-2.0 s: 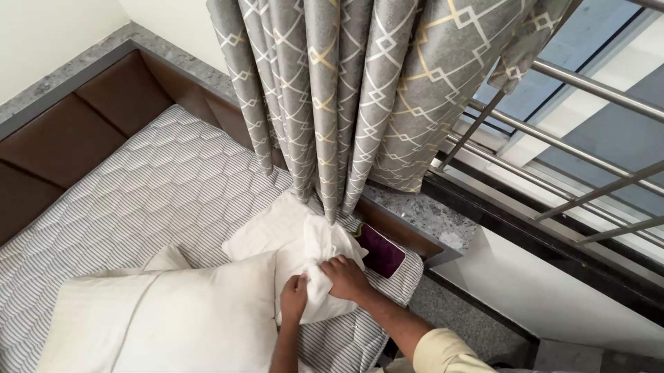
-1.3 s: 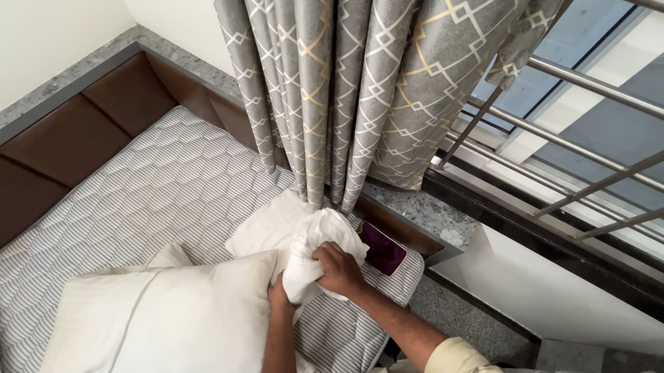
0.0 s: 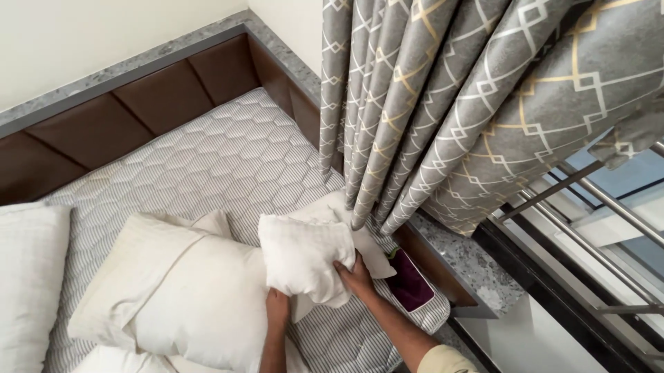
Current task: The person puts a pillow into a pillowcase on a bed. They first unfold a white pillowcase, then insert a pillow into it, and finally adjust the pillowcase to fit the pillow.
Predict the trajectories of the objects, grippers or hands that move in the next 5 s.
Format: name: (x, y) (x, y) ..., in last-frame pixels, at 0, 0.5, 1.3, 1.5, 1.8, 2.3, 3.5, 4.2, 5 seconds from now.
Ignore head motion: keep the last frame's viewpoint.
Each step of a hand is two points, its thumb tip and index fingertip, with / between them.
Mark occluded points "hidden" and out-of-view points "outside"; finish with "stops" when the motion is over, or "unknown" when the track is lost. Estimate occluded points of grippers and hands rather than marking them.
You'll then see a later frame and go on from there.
white bed sheet: (306, 257) (299, 265) (295, 291) (303, 290) (298, 294) (308, 280) (322, 284) (312, 290) (308, 322)
large pillow in cream case: (182, 290) (182, 290) (129, 282) (163, 289) (148, 312) stops
flat striped beige pillow: (213, 225) (213, 225) (213, 225) (213, 225) (240, 303) (247, 301) (171, 285) (47, 273) (47, 273)
small square white cushion: (342, 223) (342, 223) (342, 223) (342, 223) (342, 223) (342, 223) (342, 223) (342, 223) (352, 243)
left hand: (281, 282)/(281, 281) (284, 328)/(274, 315) (182, 336)/(143, 319) (249, 349)/(219, 332) outside/(279, 335) (314, 340)/(300, 314) (182, 323)/(186, 312) (254, 322)/(250, 316) (266, 327)/(267, 332)
right hand: (335, 262)/(347, 248) (322, 271)/(336, 252) (316, 293)/(329, 282) (326, 294)/(339, 285) (321, 297)/(334, 287) (333, 281)/(336, 275) (352, 285)/(361, 281) (332, 287)/(338, 282) (361, 281)/(376, 276)

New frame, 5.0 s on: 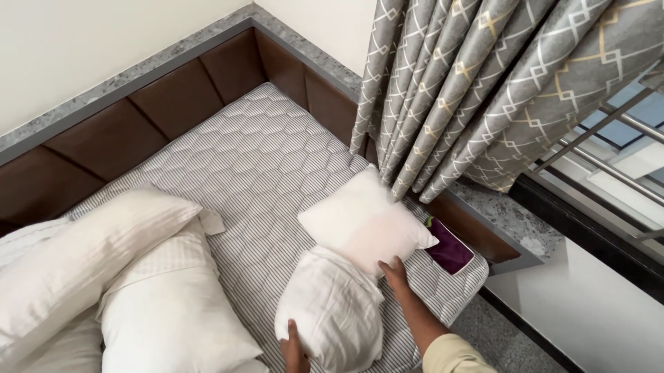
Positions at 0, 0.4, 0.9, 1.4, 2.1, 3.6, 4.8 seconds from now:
white bed sheet: (332, 309) (328, 314) (328, 316) (326, 307) (316, 276) (351, 266) (308, 256)
small square white cushion: (366, 223) (365, 226) (320, 190) (88, 228) stops
left hand: (290, 319)/(291, 326) (293, 332)/(284, 335) (296, 328)/(294, 337) (303, 316)/(305, 319) (294, 281)/(297, 275) (330, 304)/(330, 315) (210, 272)/(225, 262)
right hand: (379, 261)/(392, 255) (385, 253)/(399, 259) (322, 202)/(336, 195) (326, 270)/(330, 258) (347, 229)/(345, 234) (342, 302)/(342, 292) (374, 197)/(368, 196)

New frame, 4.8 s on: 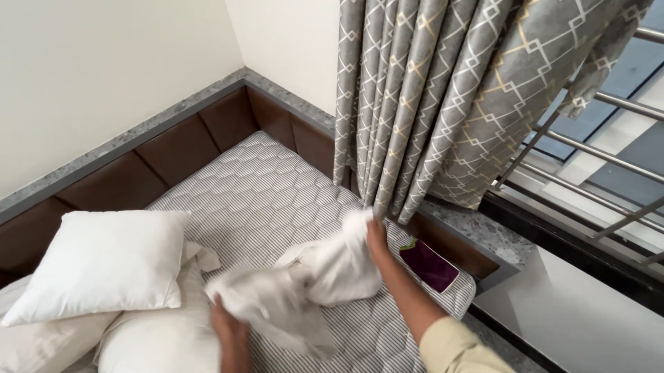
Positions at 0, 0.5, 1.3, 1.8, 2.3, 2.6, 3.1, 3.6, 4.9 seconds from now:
white bed sheet: (309, 278) (278, 234) (300, 274) (303, 277) (301, 272) (301, 273) (308, 256) (311, 291) (326, 284)
left hand: (218, 294)/(231, 285) (220, 299)/(189, 309) (326, 317)/(333, 312) (288, 317)/(303, 307) (334, 312)/(345, 315) (343, 315)/(348, 319) (142, 372)/(148, 369) (219, 342)/(188, 371) (270, 313)/(266, 317)
right hand: (369, 221)/(364, 220) (382, 218)/(373, 211) (336, 308)/(336, 306) (339, 292)/(339, 280) (332, 303)/(344, 293) (340, 294)/(340, 297) (443, 203)/(440, 199) (392, 221)/(390, 222) (424, 203)/(421, 201)

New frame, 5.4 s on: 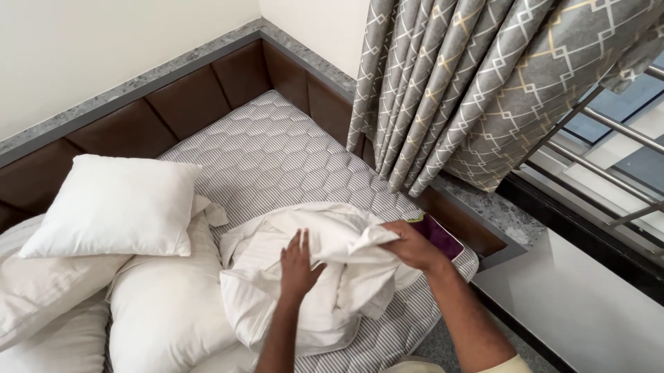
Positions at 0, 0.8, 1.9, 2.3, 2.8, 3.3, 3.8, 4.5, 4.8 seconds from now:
white bed sheet: (316, 271) (314, 272) (324, 270) (337, 252) (328, 209) (312, 262) (314, 261) (317, 264) (314, 259)
left hand: (325, 264)/(306, 229) (344, 257)/(338, 242) (291, 303)/(300, 273) (255, 257)/(246, 249) (152, 186)/(140, 183) (322, 274)/(313, 254) (324, 264)/(316, 269) (301, 252)/(305, 241) (340, 264)/(321, 241)
right hand: (375, 238)/(368, 239) (359, 258)/(354, 246) (436, 242)/(427, 238) (456, 164)/(454, 157) (484, 121)/(488, 111) (354, 257)/(354, 222) (347, 244)/(345, 232) (349, 257)/(346, 223) (344, 259)/(334, 245)

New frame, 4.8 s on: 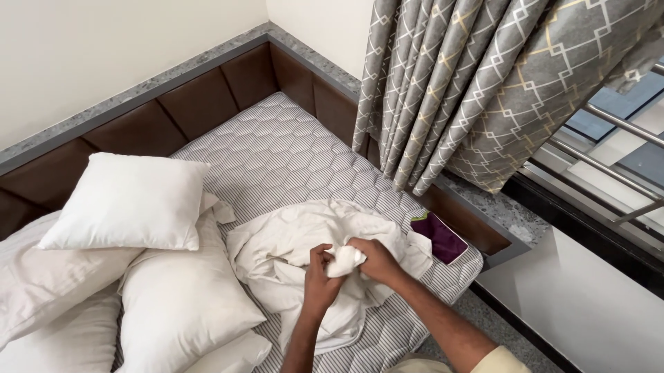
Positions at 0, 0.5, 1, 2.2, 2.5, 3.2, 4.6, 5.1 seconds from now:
white bed sheet: (322, 264) (319, 269) (324, 265) (329, 260) (332, 259) (340, 239) (298, 255) (297, 258)
left hand: (347, 270)/(329, 246) (302, 275)/(303, 278) (347, 266)/(334, 245) (344, 265)/(333, 246) (310, 272)/(311, 261) (297, 271)/(292, 269) unknown
right hand: (352, 264)/(342, 250) (363, 242)/(362, 217) (349, 256)/(351, 251) (355, 254)/(350, 239) (373, 241)/(370, 222) (409, 182)/(408, 168) (496, 218)/(507, 214) (481, 200)/(475, 199)

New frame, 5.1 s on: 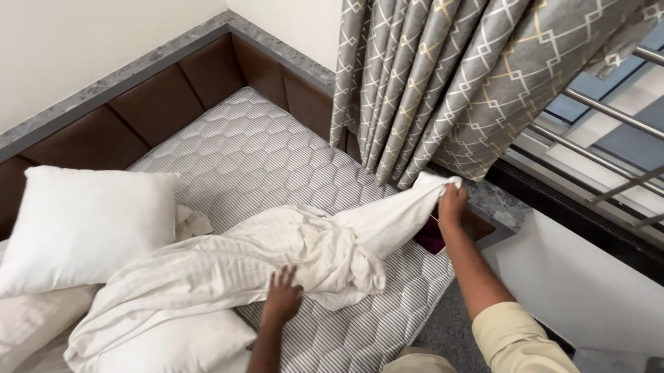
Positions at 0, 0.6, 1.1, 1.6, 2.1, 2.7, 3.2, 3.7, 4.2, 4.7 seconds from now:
white bed sheet: (275, 259) (293, 259) (283, 260) (281, 251) (302, 209) (276, 252) (279, 244) (285, 237) (278, 252) (281, 247)
left hand: (299, 299)/(300, 285) (279, 268)/(274, 257) (306, 205)/(306, 201) (219, 199)/(223, 194) (224, 238)/(206, 230) (148, 270)/(139, 262) (321, 261)/(321, 253) (308, 233)/(304, 223) (275, 184)/(283, 177) (286, 211)/(278, 195)
right hand: (451, 186)/(446, 185) (483, 183)/(491, 176) (327, 249)/(334, 213) (395, 244)/(398, 242) (390, 68)/(376, 64) (381, 201)/(378, 194) (341, 153)/(335, 133) (353, 142)/(362, 103) (315, 238)/(315, 233) (345, 156)/(344, 171)

